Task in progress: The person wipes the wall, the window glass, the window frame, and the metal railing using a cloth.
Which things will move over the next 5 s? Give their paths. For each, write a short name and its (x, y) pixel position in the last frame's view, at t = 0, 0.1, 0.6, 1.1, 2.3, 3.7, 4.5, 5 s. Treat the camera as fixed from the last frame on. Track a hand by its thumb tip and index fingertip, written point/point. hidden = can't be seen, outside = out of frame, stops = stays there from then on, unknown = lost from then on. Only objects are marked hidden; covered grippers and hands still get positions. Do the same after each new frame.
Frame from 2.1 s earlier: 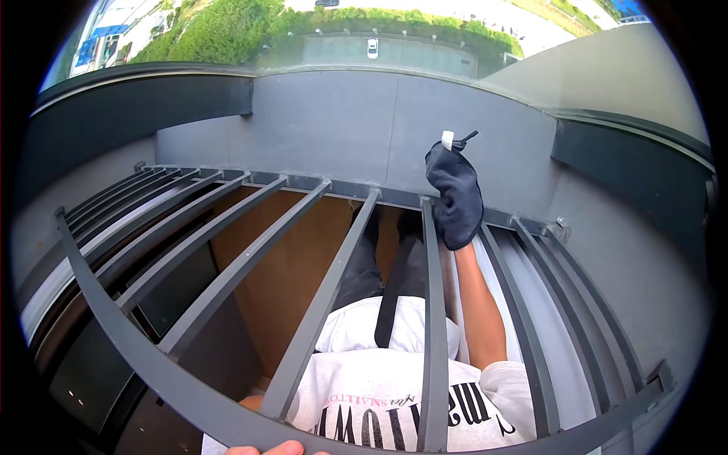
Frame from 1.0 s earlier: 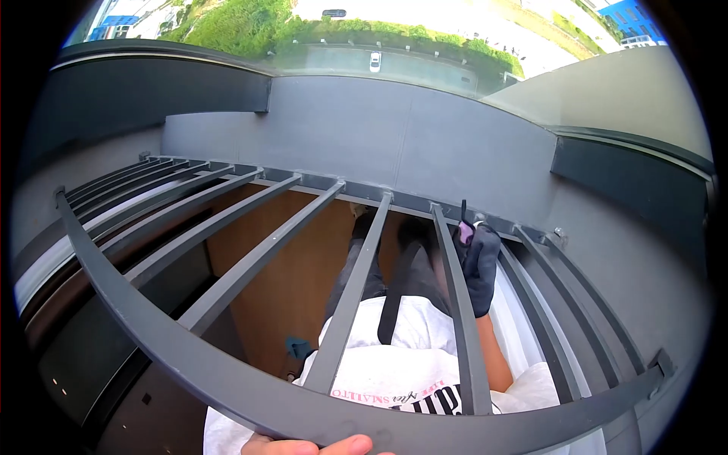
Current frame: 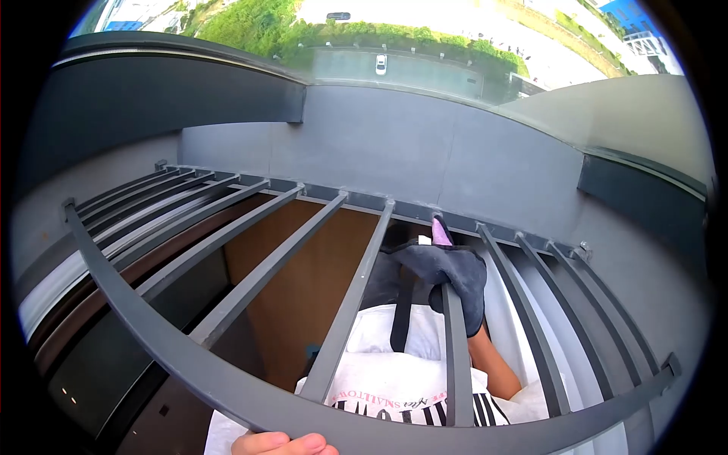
dark gray and purple cloth: (446, 273) (444, 293) (444, 324) (372, 241) (376, 231) (281, 247) (282, 263) (297, 236)
left hand: outside outside outside/(222, 453) (185, 429)/(195, 407) (145, 375)/(145, 351) (128, 333)/(127, 295) (94, 311)/(70, 251) (113, 311)/(98, 274)
right hand: (436, 286)/(434, 263) (438, 316)/(441, 294) (415, 335)/(410, 308) (359, 249)/(358, 238) (360, 233)/(355, 229) (269, 250)/(269, 249) (261, 272)/(263, 269) (278, 244)/(286, 243)

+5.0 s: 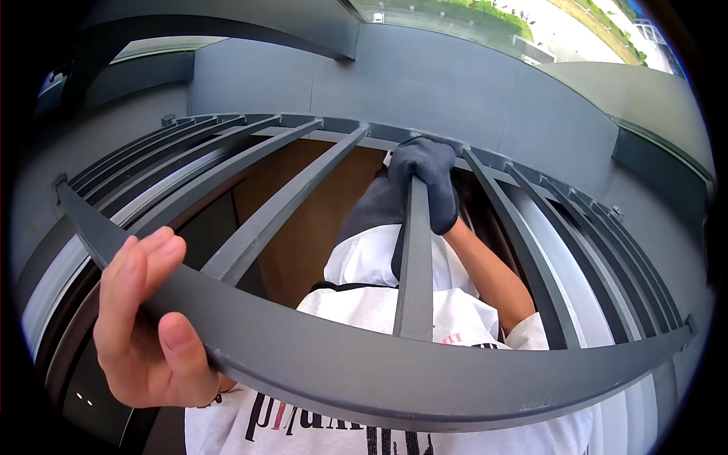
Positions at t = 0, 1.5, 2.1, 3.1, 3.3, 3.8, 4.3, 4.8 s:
dark gray and purple cloth: (425, 171) (341, 135) (335, 171) (335, 149) (318, 178) (348, 133) (319, 169) (321, 227)
left hand: (171, 337)/(114, 251) (278, 263)/(266, 202) (295, 147)/(330, 140) (323, 135)/(334, 133) (270, 175)/(290, 157) (306, 163)/(318, 142) (287, 189)/(296, 181) (297, 216)/(300, 176)
right hand: (397, 181)/(408, 180) (315, 147)/(328, 145) (305, 184)/(300, 170) (308, 154)/(311, 149) (303, 175)/(310, 168) (331, 139)/(331, 122) (296, 184)/(282, 152) (278, 212)/(286, 200)

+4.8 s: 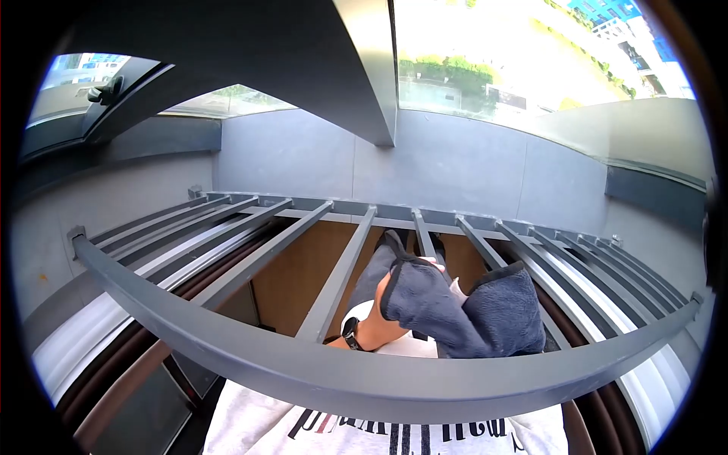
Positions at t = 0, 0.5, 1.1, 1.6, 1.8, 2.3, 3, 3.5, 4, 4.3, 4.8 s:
dark gray and purple cloth: (461, 309) (431, 294) (345, 235) (352, 227) (346, 256) (359, 243) (293, 255) (269, 231) (312, 208) (260, 250) (291, 251)
left hand: (435, 303)/(436, 271) (371, 310)/(379, 302) (155, 332)/(155, 335) (158, 329)/(157, 317) (156, 332)/(155, 317) (144, 326)/(143, 320) (119, 299)/(114, 280) (121, 300)/(116, 280) (117, 297)/(118, 282) (116, 295)/(115, 280) (99, 279)/(98, 265)
right hand: (418, 302)/(423, 292) (434, 282)/(441, 276) (338, 232)/(346, 240) (343, 229)/(348, 234) (327, 260)/(326, 260) (347, 248)/(350, 247) (272, 257)/(273, 255) (261, 234)/(260, 230) (301, 209)/(300, 204) (249, 255)/(250, 250) (272, 249)/(276, 246)

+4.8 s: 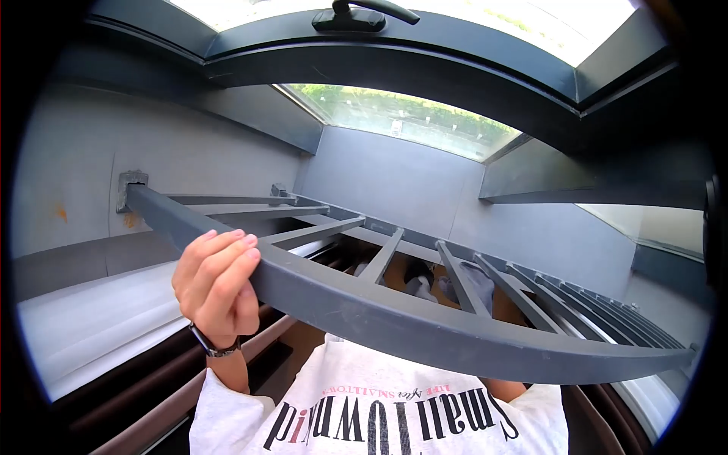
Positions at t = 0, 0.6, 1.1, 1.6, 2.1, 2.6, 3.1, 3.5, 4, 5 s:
dark gray and purple cloth: (472, 284) (376, 248) (399, 230) (390, 250) (340, 243) (333, 215) (355, 220) (295, 240) (236, 212) (272, 200)
left hand: (245, 274)/(256, 251) (225, 266)/(228, 236) (221, 269)/(224, 238) (201, 278)/(213, 253) (163, 241)/(172, 218) (181, 243)/(183, 218) (178, 231)/(183, 217) (138, 247)/(149, 231) (129, 221)/(136, 206) (133, 219)/(144, 210)
right hand: (447, 278)/(455, 277) (364, 249)/(371, 253) (382, 224)/(389, 229) (369, 259)/(377, 259) (317, 254)/(318, 250) (314, 223)/(321, 221) (342, 211)/(341, 215) (280, 225)/(281, 214) (221, 225)/(224, 218) (264, 213)/(262, 194)

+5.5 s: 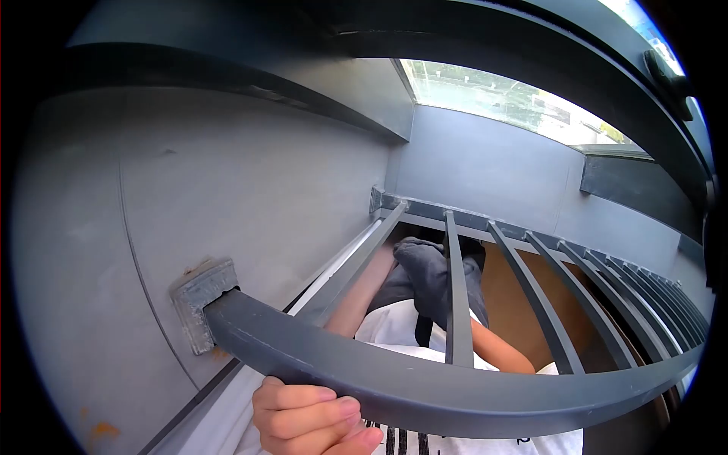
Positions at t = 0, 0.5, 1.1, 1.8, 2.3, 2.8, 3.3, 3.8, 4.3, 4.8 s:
dark gray and purple cloth: (432, 279) (368, 237) (406, 211) (426, 342) (396, 359) (365, 372) (333, 344) (316, 345) (270, 223) (293, 269)
left hand: (376, 452)/(371, 434) (381, 445)/(375, 426) (378, 446)/(379, 425) (330, 407)/(337, 394) (335, 388)/(345, 358) (346, 381)/(328, 366) (286, 399)/(273, 386) (316, 386)/(302, 360) (186, 432)/outside (162, 397)/(129, 442)
right hand: (411, 286)/(405, 275) (345, 252)/(342, 243) (391, 210)/(386, 211) (402, 301)/(388, 290) (408, 336)/(393, 327) (363, 368)/(353, 346) (390, 326)/(392, 319) (319, 343)/(313, 316) (260, 228)/(279, 237) (261, 245)/(280, 250)

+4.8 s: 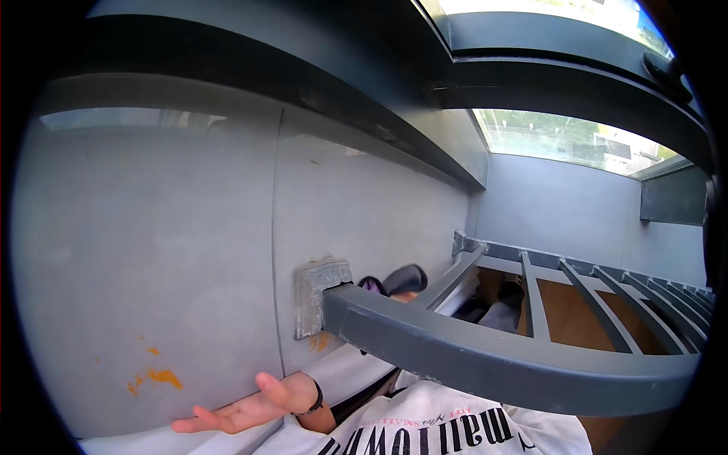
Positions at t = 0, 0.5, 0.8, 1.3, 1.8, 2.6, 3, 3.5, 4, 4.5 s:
dark gray and purple cloth: (395, 282) (381, 260) (393, 275) (372, 205) (364, 220) (383, 210) (392, 212) (327, 379) (251, 360) (206, 343)
left hand: (249, 368)/(185, 403) (254, 368)/(189, 398) (254, 369)/(191, 391) (254, 370)/(201, 382) (256, 371)/(213, 371) (257, 373)/(221, 371) (257, 377)/(225, 376) (262, 417)/(210, 436) (242, 410)/(190, 426) (254, 440)/(196, 426)
right hand: (369, 258)/(384, 265) (364, 240)/(379, 250) (379, 252)/(385, 258) (363, 222)/(374, 225) (346, 233)/(362, 233) (367, 225)/(380, 217) (379, 226)/(390, 208) (319, 390)/(321, 369) (262, 359)/(244, 331) (211, 362)/(228, 354)

